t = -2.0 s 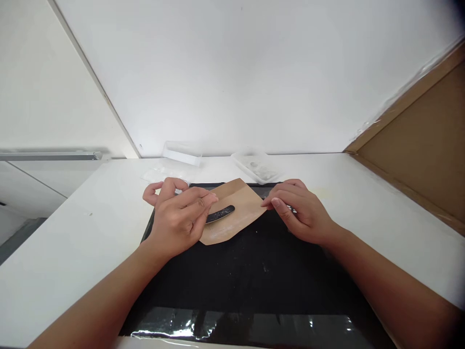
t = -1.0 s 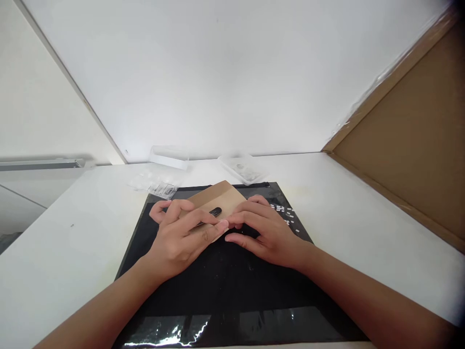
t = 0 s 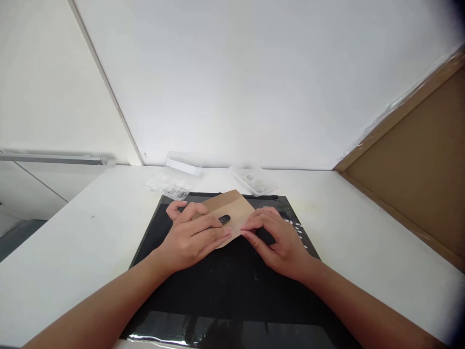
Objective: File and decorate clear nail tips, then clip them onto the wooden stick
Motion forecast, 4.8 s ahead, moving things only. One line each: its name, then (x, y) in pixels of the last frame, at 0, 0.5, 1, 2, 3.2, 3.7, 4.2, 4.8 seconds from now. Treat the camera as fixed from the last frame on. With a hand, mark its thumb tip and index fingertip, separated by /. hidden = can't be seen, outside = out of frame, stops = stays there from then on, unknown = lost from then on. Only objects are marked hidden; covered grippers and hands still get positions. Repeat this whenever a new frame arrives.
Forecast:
clear nail tip: (238, 232) (240, 227) (252, 216) (273, 197) (276, 194) (275, 195) stops
left hand: (221, 232)/(227, 232) (227, 233)/(230, 232) (159, 190)/(150, 163) (184, 194)/(190, 184) (180, 203)/(184, 198) (181, 201)/(182, 201) (180, 202)/(179, 201) (180, 201)/(178, 199)
right hand: (245, 232)/(244, 232) (248, 226)/(245, 225) (310, 176)/(305, 182) (275, 196)/(279, 199) (278, 196)/(284, 199) (278, 198)/(284, 201) (277, 199)/(281, 202) (276, 201)/(280, 204)

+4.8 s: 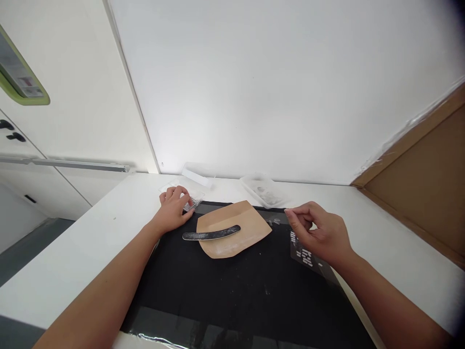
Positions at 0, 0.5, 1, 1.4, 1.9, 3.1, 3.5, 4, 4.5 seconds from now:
left hand: (193, 209)/(191, 206) (193, 209)/(189, 207) (194, 208)/(189, 209) (194, 208)/(189, 209) (194, 210)/(188, 206) (195, 205)/(190, 207) (190, 200)/(189, 201) (186, 190)/(185, 191) (186, 184)/(183, 187)

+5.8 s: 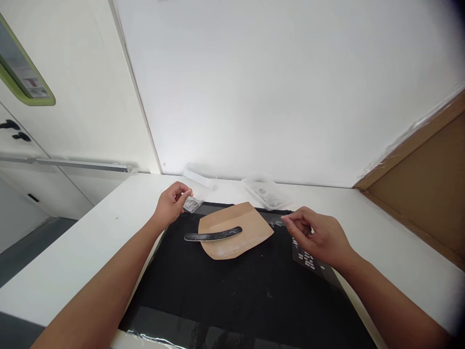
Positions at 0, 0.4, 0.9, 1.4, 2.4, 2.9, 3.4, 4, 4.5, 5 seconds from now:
left hand: (193, 191)/(190, 194) (192, 192)/(191, 195) (195, 193)/(192, 193) (199, 195)/(197, 194) (201, 200)/(201, 201) (202, 198)/(203, 197) (202, 198)/(202, 193) (203, 201)/(202, 201) (188, 191)/(187, 194) (187, 193)/(190, 192)

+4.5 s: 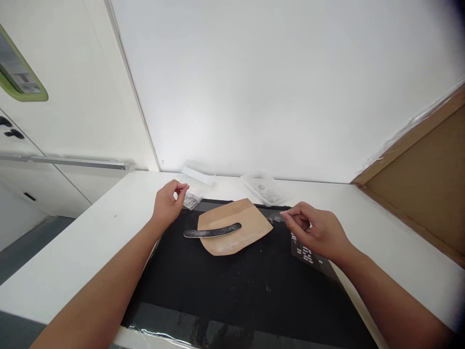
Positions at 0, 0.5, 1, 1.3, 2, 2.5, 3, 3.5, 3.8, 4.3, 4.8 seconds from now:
left hand: (187, 188)/(186, 191) (186, 190)/(189, 189) (188, 190)/(189, 186) (193, 191)/(192, 186) (198, 194)/(197, 193) (198, 196)/(197, 193) (200, 196)/(197, 196) (202, 201)/(201, 205) (202, 200)/(201, 207) (202, 203)/(202, 206) (204, 207)/(205, 208)

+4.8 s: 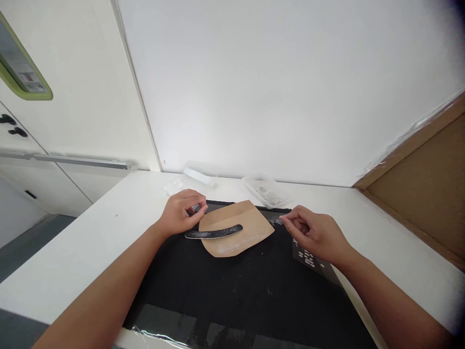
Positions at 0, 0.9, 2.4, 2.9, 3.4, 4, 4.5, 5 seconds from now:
clear nail tip: (279, 217) (279, 216) (302, 200) (312, 201) (327, 201) (296, 213) (290, 217) (288, 217)
left hand: (205, 208)/(207, 210) (203, 205)/(204, 202) (187, 189)/(189, 190) (184, 188)/(189, 185) (184, 188)/(190, 182) (187, 189)/(194, 188) (191, 196)/(194, 196) (185, 197)/(196, 188)
right hand: (282, 220)/(291, 224) (282, 220)/(291, 224) (304, 200)/(306, 205) unknown

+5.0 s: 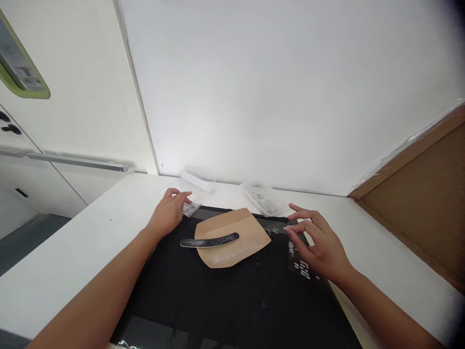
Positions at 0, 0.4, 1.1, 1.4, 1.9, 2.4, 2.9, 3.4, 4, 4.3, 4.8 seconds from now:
left hand: (182, 203)/(193, 194) (177, 213)/(192, 209) (182, 215)/(194, 209) (183, 219)/(194, 211) (186, 217)/(190, 213) (194, 218)/(191, 213) (197, 220)/(194, 211) (192, 214)/(189, 214) (193, 214)/(190, 213) (194, 217)/(196, 212) (192, 216)/(190, 215)

